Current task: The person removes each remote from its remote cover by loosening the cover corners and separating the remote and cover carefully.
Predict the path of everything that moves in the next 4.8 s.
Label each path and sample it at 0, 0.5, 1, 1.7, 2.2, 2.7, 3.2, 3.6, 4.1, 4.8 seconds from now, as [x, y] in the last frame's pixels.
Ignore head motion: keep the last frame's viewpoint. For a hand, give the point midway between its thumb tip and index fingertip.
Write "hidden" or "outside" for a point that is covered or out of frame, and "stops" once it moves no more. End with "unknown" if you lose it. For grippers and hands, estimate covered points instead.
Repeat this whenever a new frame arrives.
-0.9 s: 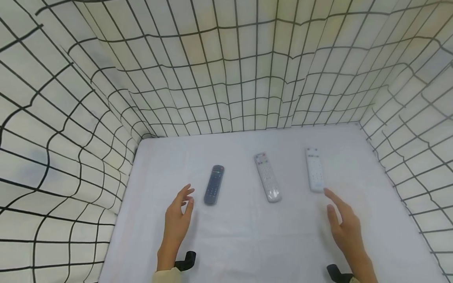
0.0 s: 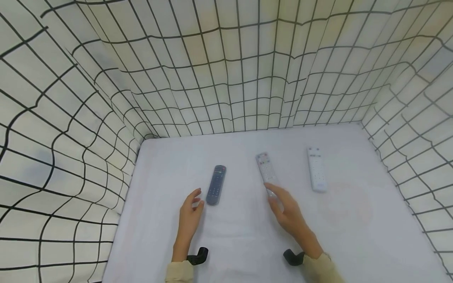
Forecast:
black remote control: [216, 185] [216, 185] [216, 185] [218, 184] [219, 184] [222, 180] [228, 180] [233, 183] [237, 185] [241, 186]
translucent blue-gray remote cover: [216, 185] [216, 185] [216, 185] [218, 184] [219, 184] [222, 180] [228, 180] [233, 184] [236, 185] [240, 188]
left hand: [194, 194] [196, 191] [200, 190] [201, 192] [201, 190] [204, 183] [214, 179] [220, 178] [228, 181] [234, 194]
right hand: [259, 193] [231, 193] [214, 195] [208, 197] [209, 194] [212, 189] [221, 181] [227, 178] [236, 173] [243, 168]

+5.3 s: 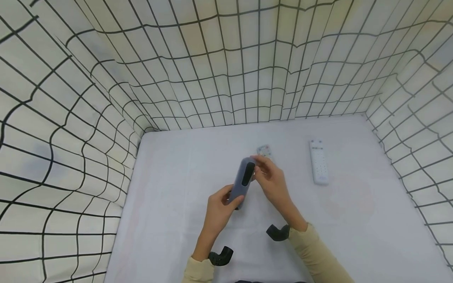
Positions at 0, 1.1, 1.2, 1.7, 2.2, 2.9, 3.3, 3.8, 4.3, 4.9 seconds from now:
right hand: [244, 163] [244, 165] [244, 166] [245, 165] [247, 166] [247, 166] [246, 165] [248, 165] [251, 166] [251, 170]

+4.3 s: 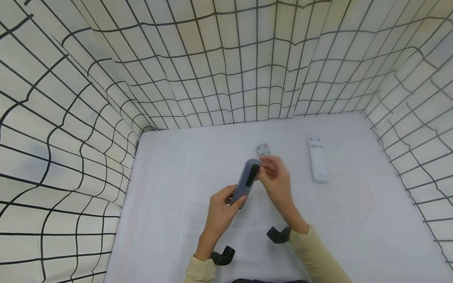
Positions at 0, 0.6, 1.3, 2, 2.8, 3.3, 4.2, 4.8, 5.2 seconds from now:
black remote control: [245, 183] [243, 183] [244, 184] [246, 183] [247, 184] [246, 184] [246, 188] [246, 194] [247, 197]
translucent blue-gray remote cover: [243, 185] [241, 183] [243, 185] [244, 185] [245, 185] [244, 185] [245, 189] [244, 196] [246, 200]
left hand: [237, 191] [234, 191] [236, 191] [238, 191] [240, 192] [238, 192] [237, 194] [236, 201] [238, 206]
right hand: [250, 165] [250, 169] [253, 171] [245, 167] [248, 167] [246, 167] [248, 170] [245, 175] [243, 177]

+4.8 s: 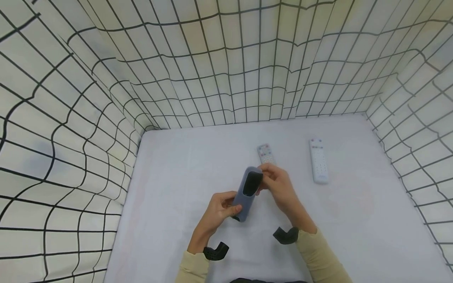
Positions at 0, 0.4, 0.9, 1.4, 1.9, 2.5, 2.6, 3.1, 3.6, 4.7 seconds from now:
left hand: [238, 201] [239, 206] [238, 203] [239, 199] [240, 194] [234, 187] [232, 184] [230, 182] stops
right hand: [246, 174] [245, 177] [243, 178] [247, 176] [246, 175] [243, 179] [242, 180] [238, 186] stops

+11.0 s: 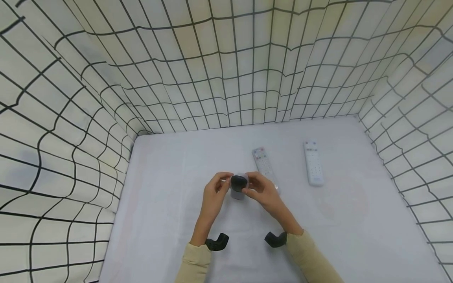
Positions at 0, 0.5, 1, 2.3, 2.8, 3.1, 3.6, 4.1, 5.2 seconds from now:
left hand: [223, 177] [226, 179] [225, 181] [223, 179] [222, 181] [223, 182] [221, 184] [221, 188] [220, 190]

